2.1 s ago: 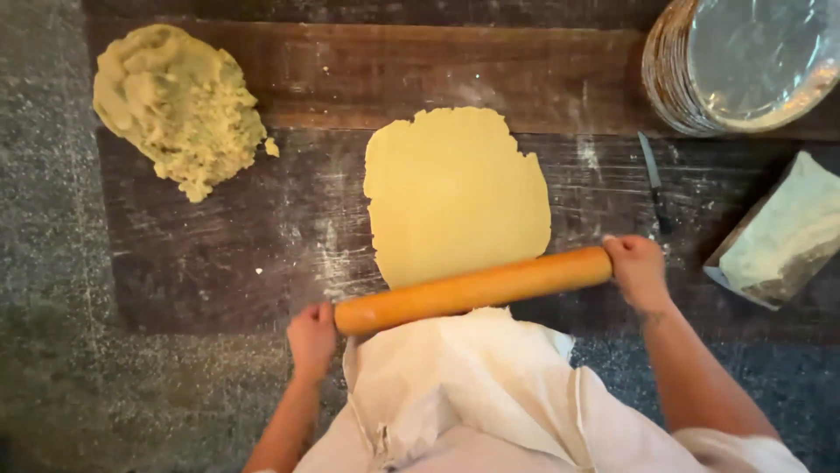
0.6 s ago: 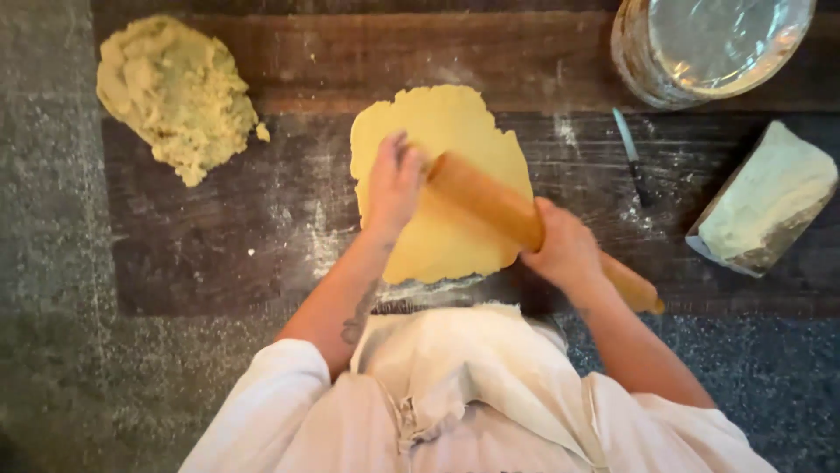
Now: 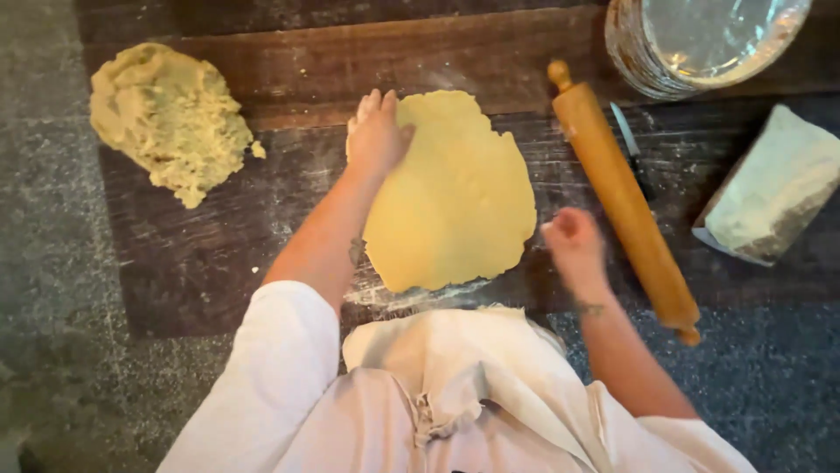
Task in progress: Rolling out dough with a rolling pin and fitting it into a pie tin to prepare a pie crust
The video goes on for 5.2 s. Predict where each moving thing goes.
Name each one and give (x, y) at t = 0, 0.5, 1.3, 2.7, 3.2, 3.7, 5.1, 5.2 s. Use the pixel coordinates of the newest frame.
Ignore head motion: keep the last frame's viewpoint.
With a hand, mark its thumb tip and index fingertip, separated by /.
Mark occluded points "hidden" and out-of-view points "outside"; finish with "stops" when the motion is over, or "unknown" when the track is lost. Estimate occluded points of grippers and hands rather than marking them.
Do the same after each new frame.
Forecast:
wooden rolling pin: (625, 206) (625, 206) (625, 206) (423, 197) (433, 268) (420, 119) (598, 203) (606, 198)
left hand: (410, 130)/(390, 94) (408, 140)/(401, 130) (362, 192)/(361, 197) (293, 177)/(288, 188) (300, 252)/(296, 258) (267, 122)/(271, 125) (440, 227)/(435, 181) (435, 219)/(431, 177)
right hand: (545, 232)/(558, 219) (520, 248)/(518, 245) (492, 187)/(494, 183) (573, 156)/(569, 172) (571, 246)/(569, 257) (563, 79)/(561, 92) (574, 227)/(611, 189) (532, 246)/(548, 227)

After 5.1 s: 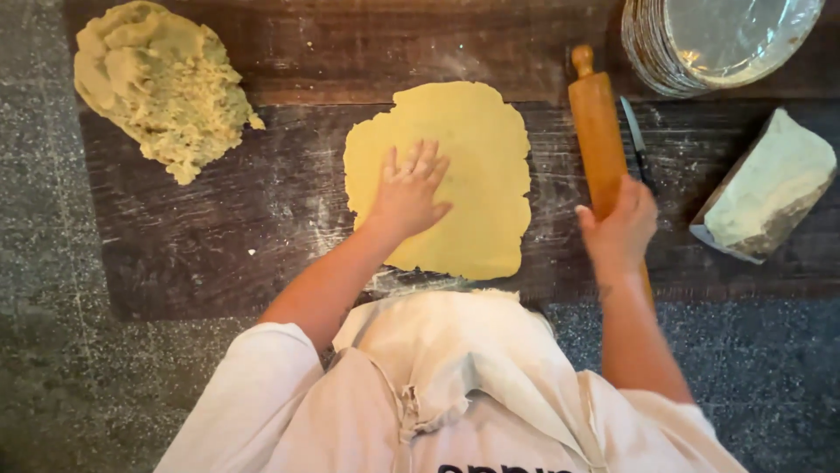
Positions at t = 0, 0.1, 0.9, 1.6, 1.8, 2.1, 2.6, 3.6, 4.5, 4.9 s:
wooden rolling pin: (612, 191) (620, 186) (620, 186) (620, 186) (620, 186) (620, 186) (620, 186) (395, 179) (420, 172) (441, 209)
rolled dough sheet: (442, 180) (442, 180) (450, 178) (430, 164) (414, 184) (422, 173) stops
left hand: (449, 209)/(445, 161) (445, 201)/(442, 157) (408, 95)/(414, 86) (365, 141)/(369, 140) (343, 208)/(343, 207) (353, 171)/(353, 173) (331, 174)/(323, 165) (267, 207)/(271, 209) (286, 231)/(294, 239) (304, 257)/(315, 265)
right hand: (582, 214)/(624, 176) (540, 232)/(556, 213) (510, 253)/(499, 239) (518, 166)/(524, 147) (491, 154)/(492, 143) (483, 128)/(485, 128) (523, 205)/(533, 192) (485, 125)/(494, 107) (530, 84)/(538, 98) (559, 129)/(566, 143)

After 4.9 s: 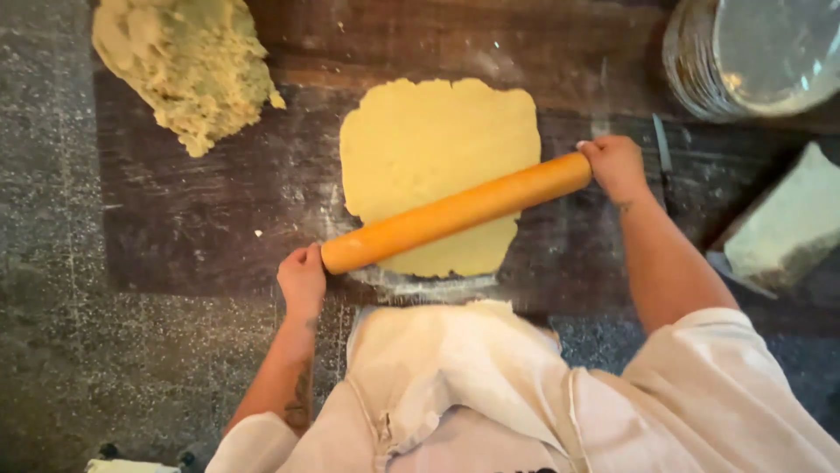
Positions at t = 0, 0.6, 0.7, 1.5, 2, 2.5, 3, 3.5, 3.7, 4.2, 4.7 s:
wooden rolling pin: (455, 213) (552, 203) (589, 220) stops
rolled dough sheet: (440, 176) (440, 176) (440, 176) (440, 175) (419, 164) (386, 165) (373, 160) (356, 149) (352, 149) (449, 181) (458, 184)
foil pie tin: (785, 45) (785, 45) (785, 45) (785, 45) (785, 45) (788, 36) (804, 42) (569, 156) (468, 184) hidden hidden
left hand: (311, 248)/(320, 257) (457, 214)/(438, 164) (478, 228)/(467, 177) (404, 181)/(393, 151) (416, 120)/(444, 104) (448, 84)/(499, 73) (415, 86)/(446, 64) (473, 145)/(477, 101) (492, 162)/(490, 114) (509, 209)/(512, 169) (392, 127)/(367, 116)
right hand: (583, 145)/(588, 159) (550, 255)/(581, 225) (567, 250)/(600, 227) (508, 211)/(508, 208) (434, 207)/(437, 166) (796, 100)/(797, 104) (836, 100)/outside (606, 191)/(625, 162) (512, 213)/(521, 184) (511, 181)/(502, 167) (481, 200)/(490, 184)

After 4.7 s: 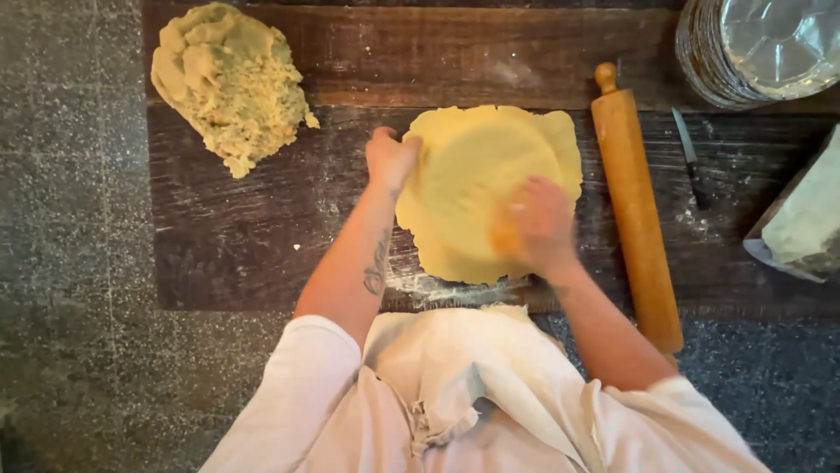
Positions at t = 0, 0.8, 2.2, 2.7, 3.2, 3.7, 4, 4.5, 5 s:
rolled dough sheet: (488, 192) (470, 173) (466, 176) (454, 173) (455, 157) stops
black-handled knife: (690, 159) (690, 159) (690, 159) (690, 159) (690, 159) (698, 153) (585, 202) (450, 207) (421, 212)
left hand: (421, 141)/(396, 133) (372, 98)/(418, 113) (380, 85)/(417, 104) (375, 138)/(395, 141) (358, 161)/(379, 157) (391, 197)/(395, 192) (390, 197)/(392, 190) (396, 199)/(396, 192) (396, 200)/(398, 194)
right hand: (515, 204)/(524, 187) (419, 198)/(423, 153) (414, 207)/(426, 152) (429, 182)/(440, 139) (564, 94)/(558, 82) (701, 173)/(701, 158) (606, 228)/(591, 216) (451, 209)/(448, 197) (420, 217)/(417, 208)

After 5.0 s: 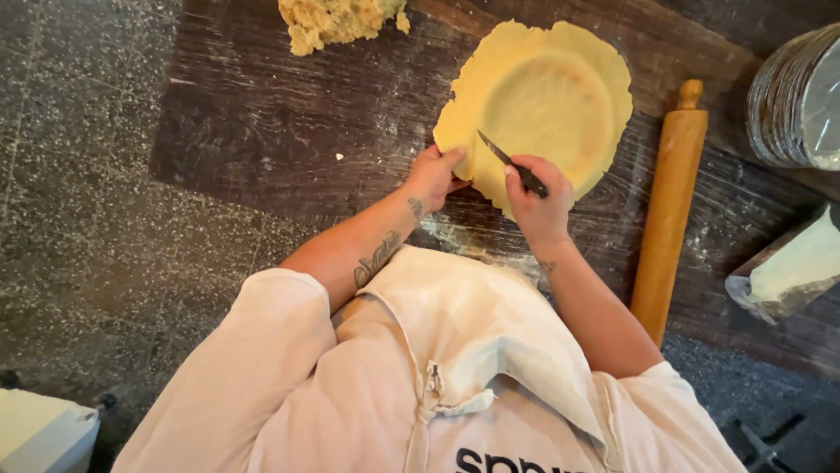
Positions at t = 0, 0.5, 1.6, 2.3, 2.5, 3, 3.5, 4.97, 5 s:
rolled dough sheet: (539, 118) (536, 118) (551, 124) (551, 124) (551, 124) (551, 124) (551, 124) (508, 126) (507, 125)
black-handled knife: (512, 164) (498, 162) (538, 196) (551, 214) (555, 216) (584, 223) (605, 220) (617, 125) (616, 129)
left hand: (461, 146)/(456, 141) (457, 146)/(453, 140) (575, 158)/(578, 107) (570, 160)/(575, 111) (570, 160)/(574, 110) (571, 158)/(575, 109) (574, 160)/(577, 109) (495, 174)/(534, 140) (494, 173)/(533, 138)
right hand: (507, 169)/(510, 159) (492, 169)/(495, 156) (537, 195)/(528, 194) (548, 217)/(546, 213) (555, 215)/(550, 216) (581, 214)/(571, 212) (600, 216)/(600, 212) (599, 135)/(602, 132) (598, 138)/(601, 135)

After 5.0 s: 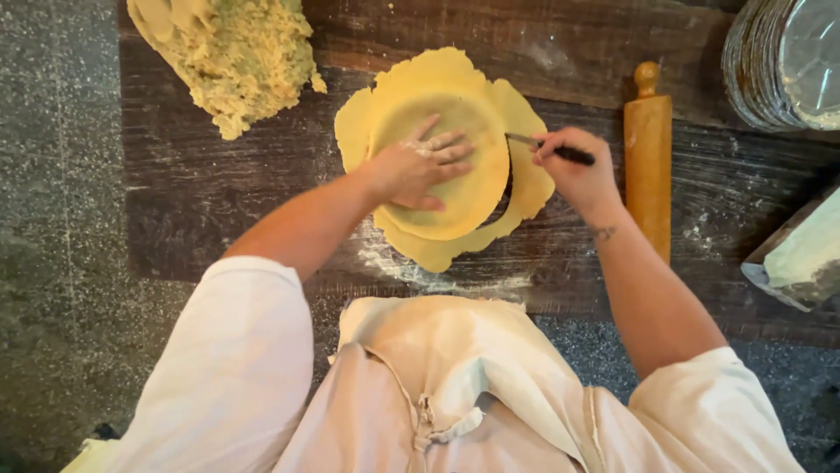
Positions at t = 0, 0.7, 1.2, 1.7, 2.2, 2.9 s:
rolled dough sheet: (441, 162) (422, 179) (405, 204) (410, 207) (422, 200) (416, 210)
black-handled knife: (550, 147) (495, 127) (442, 141) (433, 129) (428, 112) (428, 112)
left hand: (438, 211)/(472, 168) (448, 218)/(466, 159) (416, 249)/(452, 208) (416, 220)/(401, 174) (400, 202)/(378, 162) (372, 191)/(358, 153)
right hand: (535, 158)/(534, 158) (492, 137)/(485, 139) (441, 152)/(435, 159) (459, 141)/(456, 126) (430, 149)/(423, 135) (391, 191)/(379, 146)

